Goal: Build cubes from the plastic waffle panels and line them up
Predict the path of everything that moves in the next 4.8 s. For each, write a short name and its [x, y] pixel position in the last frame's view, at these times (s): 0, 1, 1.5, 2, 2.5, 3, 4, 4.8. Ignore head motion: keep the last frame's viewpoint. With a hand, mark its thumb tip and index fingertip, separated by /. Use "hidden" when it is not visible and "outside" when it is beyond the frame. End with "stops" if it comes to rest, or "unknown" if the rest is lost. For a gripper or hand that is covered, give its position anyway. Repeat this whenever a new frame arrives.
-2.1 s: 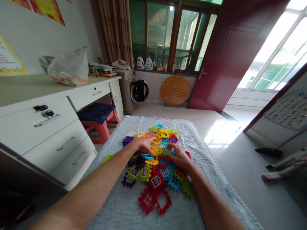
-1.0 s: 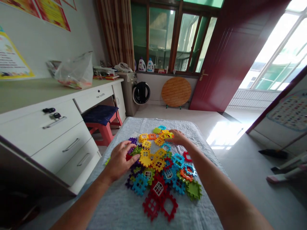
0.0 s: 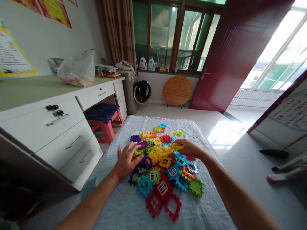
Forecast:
pile of colorful plastic waffle panels: [162, 167] [156, 166] [161, 169] [158, 170] [160, 170] [160, 171] [155, 175] [158, 176]
left hand: [141, 154]/[142, 147] [141, 148]/[142, 147] [152, 140]/[151, 132] [151, 142]/[154, 132] [152, 143]/[156, 138] [147, 166]/[155, 161] [148, 147]/[149, 143] [145, 171]/[151, 164]
right hand: [179, 151]/[172, 148] [159, 136]/[158, 130] [166, 135]/[164, 134] [160, 137]/[159, 135] [167, 143]/[163, 143] [176, 139]/[174, 135] [156, 150]/[155, 142] [161, 169]/[158, 166]

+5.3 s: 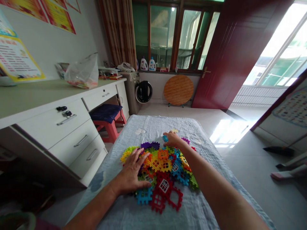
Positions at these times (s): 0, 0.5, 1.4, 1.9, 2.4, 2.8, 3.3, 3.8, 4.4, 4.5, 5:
pile of colorful plastic waffle panels: [159, 171] [160, 171] [158, 164] [157, 165] [157, 165] [157, 167] [157, 166] [156, 166] [157, 165] stops
left hand: [149, 184]/[149, 154] [144, 164]/[143, 150] [156, 186]/[166, 171] [180, 203]/[187, 186] [179, 198]/[178, 193] outside outside [182, 179]/[181, 181] [155, 151]/[155, 144] [151, 148]/[151, 143] [155, 154]/[155, 151]
right hand: [165, 146]/[163, 136] [176, 147]/[172, 146] [186, 178]/[180, 160] [180, 141]/[177, 138] [182, 145]/[177, 144] [175, 147]/[173, 144] [177, 149]/[173, 143] [177, 146]/[173, 146] [172, 146]/[167, 145] [176, 145]/[171, 145] [179, 146]/[174, 145]

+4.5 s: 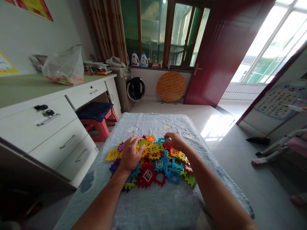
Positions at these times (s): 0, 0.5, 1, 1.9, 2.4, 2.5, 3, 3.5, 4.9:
left hand: [143, 145]/[143, 139] [147, 150]/[147, 147] [148, 151]/[147, 148] [147, 149]/[148, 149] [147, 150]/[148, 150] [147, 149]/[148, 150] [147, 150]/[149, 151] [147, 150]/[148, 150] [136, 144]/[136, 143]
right hand: [168, 140]/[163, 141] [170, 141]/[166, 140] [170, 144]/[166, 142] [169, 152]/[167, 148] [169, 155]/[165, 147] [169, 155]/[165, 147] [169, 157]/[165, 149] [164, 148]/[160, 149] [173, 149]/[170, 141]

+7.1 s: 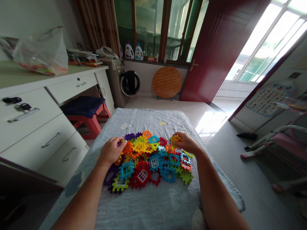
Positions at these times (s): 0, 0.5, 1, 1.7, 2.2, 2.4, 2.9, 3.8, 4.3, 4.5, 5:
yellow waffle panel: [177, 139] [179, 135] [177, 139] [177, 138] [177, 138] [177, 137] [181, 127] stops
right hand: [175, 143]/[174, 141] [176, 138]/[176, 136] [181, 134]/[180, 131] [177, 141]/[177, 131] [176, 143]/[175, 134] [178, 141]/[176, 132] [182, 131]/[179, 122] [183, 131]/[178, 126] [181, 138]/[177, 130] [182, 143]/[177, 137] [180, 145]/[177, 137]

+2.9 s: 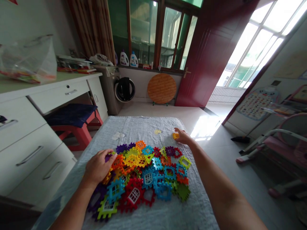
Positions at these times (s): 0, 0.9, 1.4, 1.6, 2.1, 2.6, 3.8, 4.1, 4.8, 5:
red waffle panel: [157, 152] [157, 152] [157, 152] [157, 152] [157, 152] [157, 152] [157, 152] [157, 152] [173, 144] [174, 144]
right hand: [177, 140]/[174, 129] [178, 139]/[173, 134] [176, 148]/[171, 139] [177, 152]/[172, 147] [175, 155]/[172, 147] [177, 161]/[167, 159] [166, 154]/[160, 154] [159, 155]/[156, 149] [176, 144]/[175, 139] [177, 147]/[174, 141]

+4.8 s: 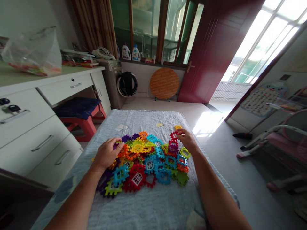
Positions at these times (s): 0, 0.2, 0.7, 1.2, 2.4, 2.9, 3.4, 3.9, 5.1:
red waffle panel: [174, 135] [175, 136] [174, 142] [173, 144] [173, 144] [173, 145] [173, 138] [172, 131] [170, 127]
right hand: [177, 136]/[176, 131] [178, 139]/[175, 133] [179, 142]/[177, 138] [174, 143]/[174, 140] [174, 149]/[172, 144] [174, 151]/[173, 144] [174, 143]/[174, 136] [173, 137]/[172, 130] [171, 133]/[169, 128]

